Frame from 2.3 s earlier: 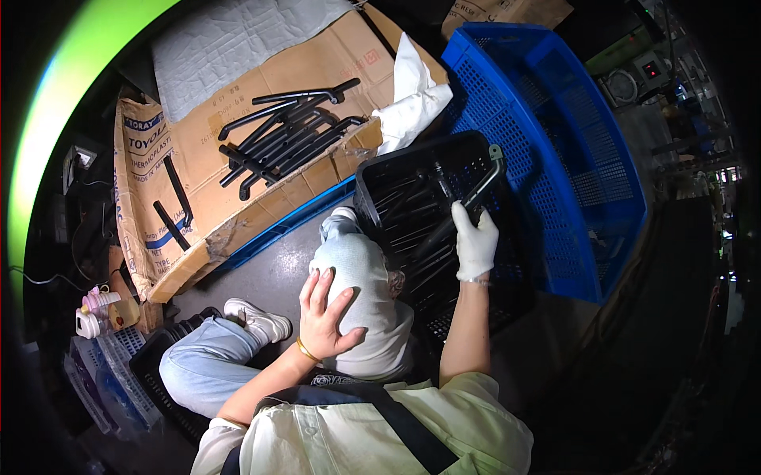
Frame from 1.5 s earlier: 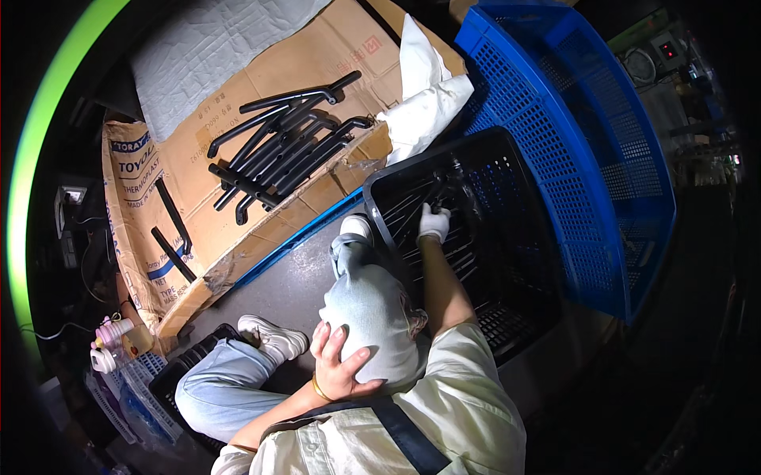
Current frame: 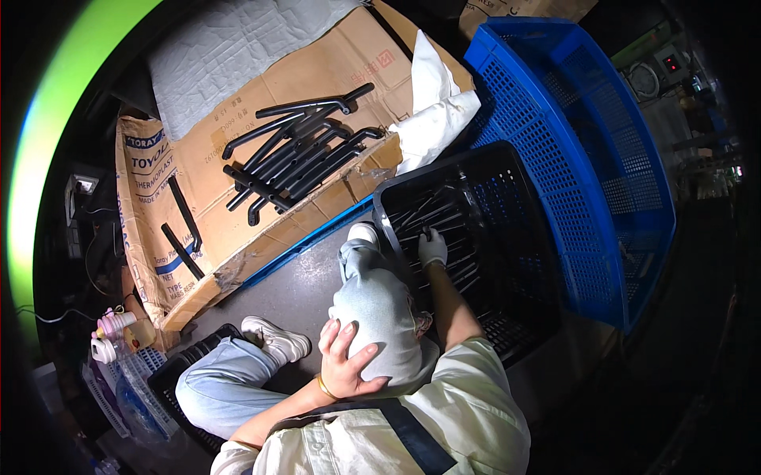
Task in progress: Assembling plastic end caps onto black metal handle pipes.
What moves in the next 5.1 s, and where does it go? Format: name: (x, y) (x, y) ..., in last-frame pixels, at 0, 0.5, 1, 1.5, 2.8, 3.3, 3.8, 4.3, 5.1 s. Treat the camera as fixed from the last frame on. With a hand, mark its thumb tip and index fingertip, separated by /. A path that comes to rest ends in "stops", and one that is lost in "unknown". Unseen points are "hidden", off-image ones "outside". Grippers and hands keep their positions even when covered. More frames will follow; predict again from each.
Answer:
black bent handle pipe: (182, 252) (182, 252) (183, 239) (191, 250) (210, 373) (216, 372) (209, 369) (207, 369) (213, 365)
small black trimming knife: hidden hidden hidden (293, 248) hidden hidden hidden (260, 420) (261, 408)
left hand: (385, 377)/(373, 345) (230, 272)/(205, 254) (209, 258)/(201, 263) (182, 283)/(175, 270) (203, 385)/(215, 356) (208, 384)/(223, 356) (207, 385)/(220, 358) (206, 384)/(220, 358) (204, 370)/(212, 345)
right hand: (420, 230)/(426, 226) (447, 234)/(441, 234) (272, 281)/(262, 281) (274, 259)/(272, 233) (270, 426)/(279, 423) (270, 427)/(278, 425) (267, 426)/(275, 424) (265, 427)/(279, 428) (266, 416)/(269, 409)

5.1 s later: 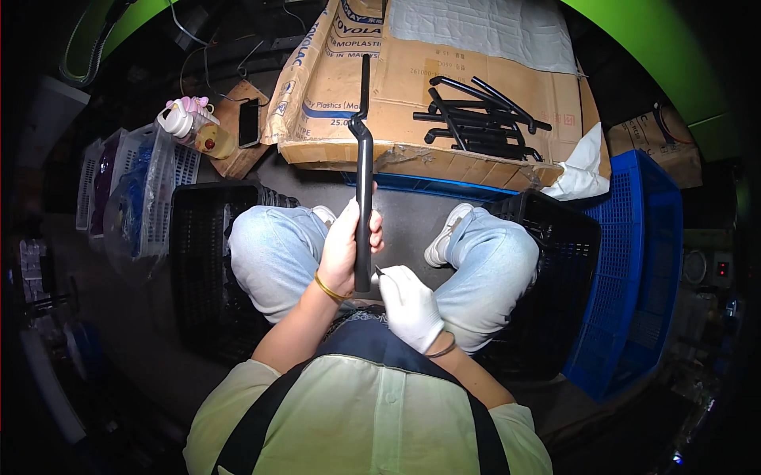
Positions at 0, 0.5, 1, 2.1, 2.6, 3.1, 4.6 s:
black bent handle pipe: (364, 204) (373, 217) (381, 217) (383, 263) (391, 256) (393, 258) (354, 252)
small black trimming knife: (379, 272) (372, 279) (374, 284) (412, 231) (398, 257) (401, 263) (372, 255)
left hand: (355, 201)/(374, 189) (364, 209)/(392, 200) (372, 214)/(398, 205) (382, 253)/(401, 248) (392, 263)/(403, 248) (395, 265)/(400, 253) (360, 264)/(357, 249)
right hand: (380, 281)/(384, 277) (378, 285)/(375, 288) (377, 291)/(374, 294) (408, 243)/(398, 251) (407, 270)/(403, 269) (407, 272)/(401, 279) (385, 264)/(380, 278)

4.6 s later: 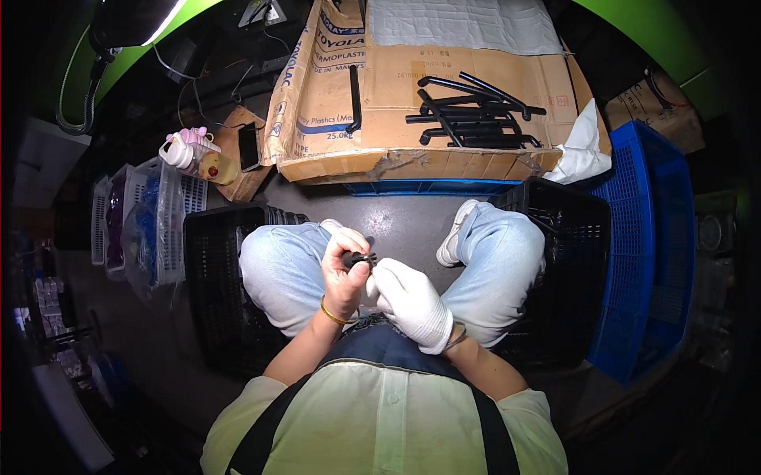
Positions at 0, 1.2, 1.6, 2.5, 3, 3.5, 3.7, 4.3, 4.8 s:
black bent handle pipe: (354, 260) (367, 267) (453, 251) (525, 285) hidden hidden hidden hidden hidden
bunch of black bent pipes: (457, 120) (457, 120) (457, 120) (467, 117) (455, 114) (392, 116) (375, 118) (316, 112) (350, 89)
small black trimming knife: (372, 261) hidden hidden hidden (519, 127) (486, 117) (475, 95) (538, 135) (583, 147)
left hand: (360, 270)/(358, 257) (310, 209)/(359, 214) (402, 209)/(428, 197) (426, 141)/(442, 121) (448, 152)/(462, 113) (389, 147)/(388, 112) (365, 151)/(358, 133) (327, 129)/(316, 128) (451, 95)/(460, 70)
right hand: (386, 268)/(382, 283) (386, 321)/(399, 314) (448, 300)/(456, 303) (541, 277)/(541, 277) (525, 134)/(523, 136) (490, 123)/(488, 122) (478, 99)/(477, 98) (520, 126)/(509, 113) (568, 136)/(561, 123)

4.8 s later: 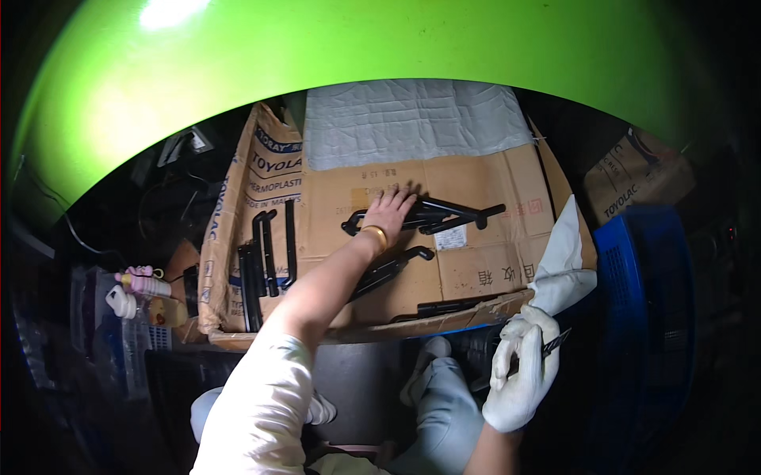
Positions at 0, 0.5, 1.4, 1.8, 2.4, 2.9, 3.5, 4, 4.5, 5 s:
bunch of black bent pipes: (410, 215) (402, 226) (263, 259) hidden hidden hidden hidden hidden hidden hidden
bunch of black bent pipes: (380, 273) (380, 273) (363, 279) (268, 220) (266, 258) (278, 234) (264, 262) (283, 269) stops
pair of black bent pipes: (449, 308) (449, 308) (449, 308) (449, 308) (449, 308) (449, 308) (449, 308) (463, 303) (480, 245) (444, 237)
small black trimming knife: (553, 344) (555, 342) (532, 330) (527, 330) (540, 336) (535, 333) (541, 335) (570, 345) (573, 348) (567, 342)
left hand: (402, 227)/(410, 194) (377, 245)/(376, 223) (369, 295)/(368, 262) (280, 253)/(259, 232) (252, 277)/(228, 262) (270, 262)/(257, 227) (264, 280)/(243, 257) (447, 310)/(457, 294) (453, 271)/(455, 246) (427, 249)/(422, 231)
right hand: (533, 329)/(524, 309) (540, 327)/(526, 310) (515, 316)/(504, 302) (510, 315)/(502, 299) (523, 318)/(513, 304) (520, 317)/(510, 302) (527, 316)/(518, 301) (555, 326)/(546, 307) (555, 330)/(547, 311) (547, 325)/(540, 306)

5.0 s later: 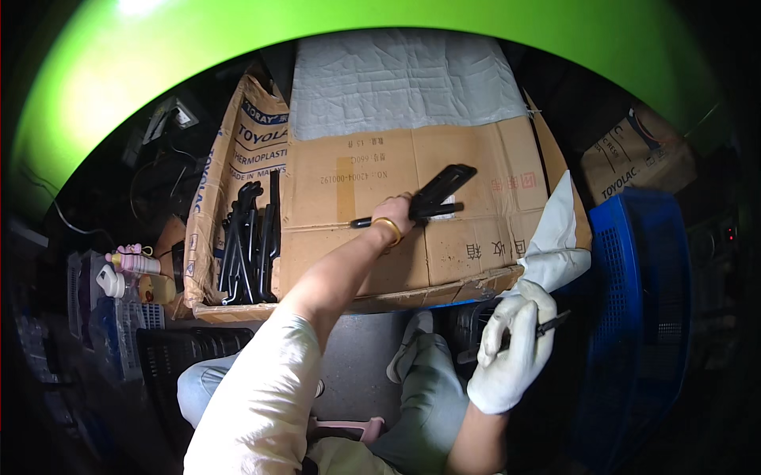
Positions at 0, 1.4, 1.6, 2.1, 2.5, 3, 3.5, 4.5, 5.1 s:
black bent handle pipe: hidden (238, 369) (245, 388) (261, 404) (266, 401) (297, 435) (270, 442) (260, 446) (249, 451)
small black trimming knife: (551, 324) (296, 404) (290, 440) (273, 455) (275, 451) (276, 451) (277, 451) (268, 453) (256, 457)
left hand: (409, 219)/(404, 200) (236, 393)/(258, 377) (235, 409)/(266, 394) (248, 431)/(272, 411) (255, 432)/(274, 409) (282, 460)/(284, 435) (267, 445)/(284, 435) (254, 438)/(262, 428) (251, 460)/(256, 449)
right hand: (529, 304)/(521, 283) (298, 412)/(294, 413) (293, 447)/(290, 451) (275, 464)/(283, 462) (275, 460)/(285, 460) (304, 417)/(306, 402) (285, 459)/(282, 451) (275, 463)/(274, 463) (262, 469)/(266, 473)

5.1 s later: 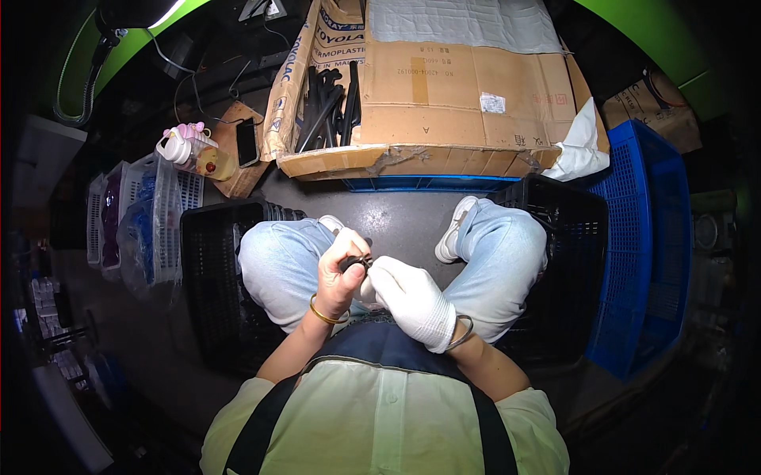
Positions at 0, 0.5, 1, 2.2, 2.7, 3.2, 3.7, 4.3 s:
black bent handle pipe: (356, 265) (369, 243) (366, 232) (365, 232) (369, 231) (373, 234) (366, 230) (376, 224)
small black trimming knife: (369, 264) hidden hidden (363, 298) (386, 268) (385, 278) (382, 283) (372, 290)
left hand: (363, 268)/(357, 269) (348, 248)/(371, 228) (351, 235)/(379, 224) (348, 234)/(377, 226) (359, 250)/(379, 239) (375, 266)/(382, 234) (368, 257)/(368, 222) (366, 258)/(369, 223)
right hand: (375, 277)/(373, 289) (358, 241)/(367, 229) (385, 278)/(382, 285) (366, 306)/(368, 311) (392, 275)/(389, 283) (389, 285)/(387, 294) (387, 292)/(385, 299) (377, 297)/(379, 307)

